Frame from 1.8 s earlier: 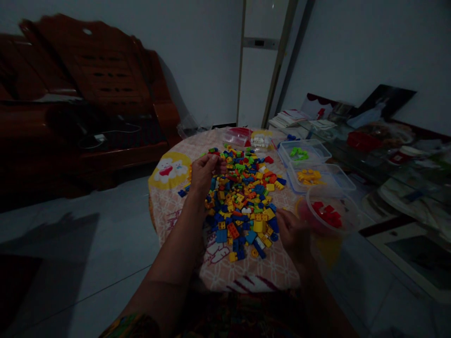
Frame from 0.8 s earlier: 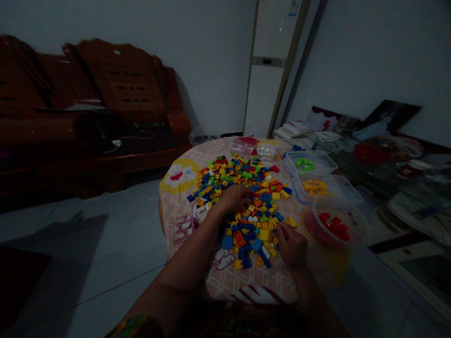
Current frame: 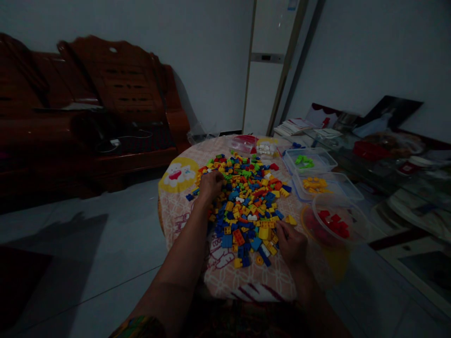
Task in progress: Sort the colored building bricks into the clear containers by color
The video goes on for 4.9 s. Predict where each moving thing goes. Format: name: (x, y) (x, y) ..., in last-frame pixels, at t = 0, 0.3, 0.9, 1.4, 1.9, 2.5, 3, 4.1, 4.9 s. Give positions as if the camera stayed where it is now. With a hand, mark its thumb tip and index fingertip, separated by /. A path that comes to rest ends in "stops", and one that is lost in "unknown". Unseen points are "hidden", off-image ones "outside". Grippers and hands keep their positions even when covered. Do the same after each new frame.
small red brick: hidden hidden hidden (233, 189) (254, 202) hidden hidden hidden hidden
left hand: (221, 183)/(223, 180) (220, 193)/(224, 192) (221, 194)/(227, 190) (234, 187)/(235, 187) (256, 204)/(260, 198) (225, 191)/(228, 191) (224, 196)/(229, 193) (253, 211)/(262, 203) (234, 186)/(234, 187)
right hand: (279, 225)/(275, 223) (278, 225)/(275, 223) (279, 226)/(274, 223) (278, 224)/(274, 221) (256, 208)/(251, 206) (339, 212)/(341, 206) (278, 222)/(274, 218) (256, 212)/(251, 207) (316, 216)/(321, 215)

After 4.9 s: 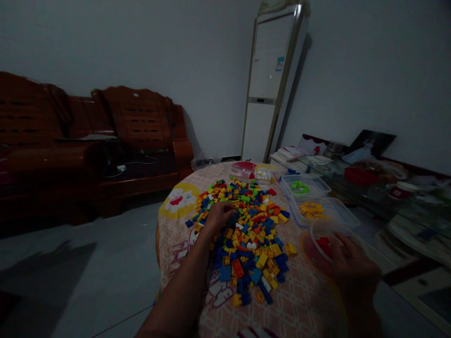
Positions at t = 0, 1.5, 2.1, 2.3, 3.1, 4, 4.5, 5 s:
left hand: (234, 212)/(234, 212) (230, 214)/(233, 214) (229, 214)/(231, 216) (228, 211)/(233, 213) (232, 210)/(234, 210) (296, 228)/(298, 229) (273, 222)/(275, 219) (265, 216)/(264, 218)
right hand: (315, 243)/(321, 241) (280, 244)/(277, 240) (280, 245)/(277, 240) (281, 244)/(277, 240) (281, 244)/(277, 241) (282, 245)/(278, 243) (287, 245)/(282, 242) (286, 244)/(280, 241)

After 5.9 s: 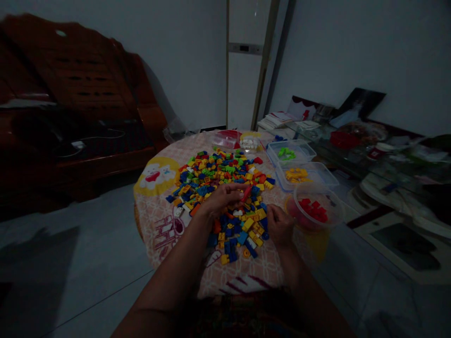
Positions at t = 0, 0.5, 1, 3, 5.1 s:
flat red building plate: (247, 193) (246, 202) (228, 205) hidden hidden
left hand: (245, 197)/(247, 189) (245, 210)/(250, 196) (224, 208)/(227, 204) (180, 173)/(179, 171) unknown
right hand: (270, 209)/(266, 207) (271, 208)/(266, 206) (271, 209)/(266, 207) (232, 176)/(228, 167) (273, 177)/(270, 173)

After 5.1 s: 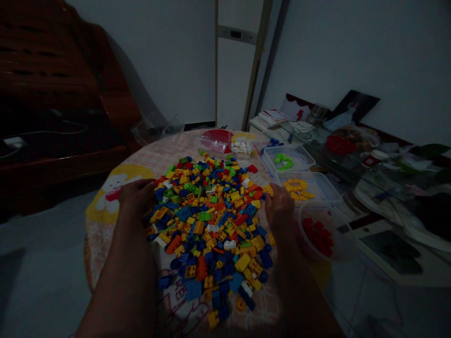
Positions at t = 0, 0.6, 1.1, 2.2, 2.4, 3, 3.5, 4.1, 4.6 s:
yellow brick: hidden hidden hidden hidden hidden hidden (281, 236) (283, 230) (293, 190)
right hand: (272, 194)/(268, 188) (248, 193)/(243, 194) (239, 200)/(236, 207) (250, 207)/(250, 199) (236, 211)/(232, 196) (258, 194)/(252, 189) (264, 250)/(267, 262) (280, 265)/(281, 279) (281, 266)/(282, 280)

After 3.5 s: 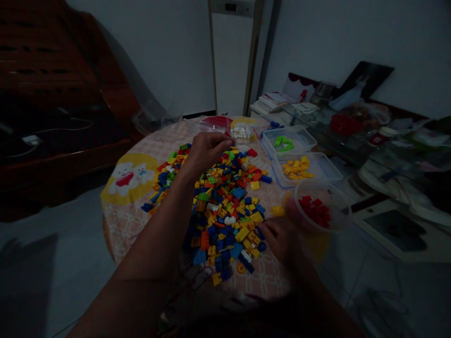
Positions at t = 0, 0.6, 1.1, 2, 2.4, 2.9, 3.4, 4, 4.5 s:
yellow brick: (278, 211) (281, 208) (291, 169) hidden hidden hidden hidden hidden hidden
small yellow square brick: (255, 186) (255, 186) (255, 186) (255, 186) (256, 185) (272, 190) (281, 183) (294, 172) hidden
left hand: (233, 145)/(233, 149) (278, 213)/(275, 208) (289, 172)/(289, 165) (237, 189)/(244, 187) (257, 200)/(255, 201) (275, 172)/(278, 173) (269, 188)/(271, 186) (291, 176)/(296, 164) (238, 190)/(241, 186)
right hand: (261, 224)/(265, 235) (277, 238)/(279, 250) stops

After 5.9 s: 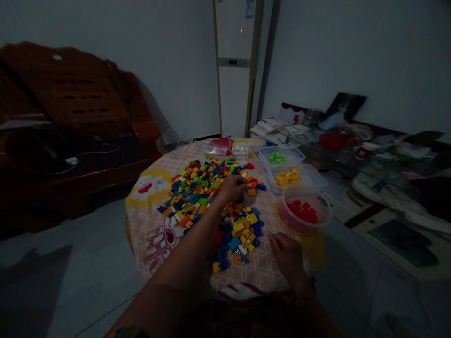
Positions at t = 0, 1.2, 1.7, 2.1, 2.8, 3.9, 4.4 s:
left hand: (248, 187)/(247, 187) (241, 204)/(247, 200) (221, 197)/(227, 196) (230, 199)/(238, 196) (239, 213)/(242, 213) (233, 202)/(235, 198) (233, 206)/(237, 204)

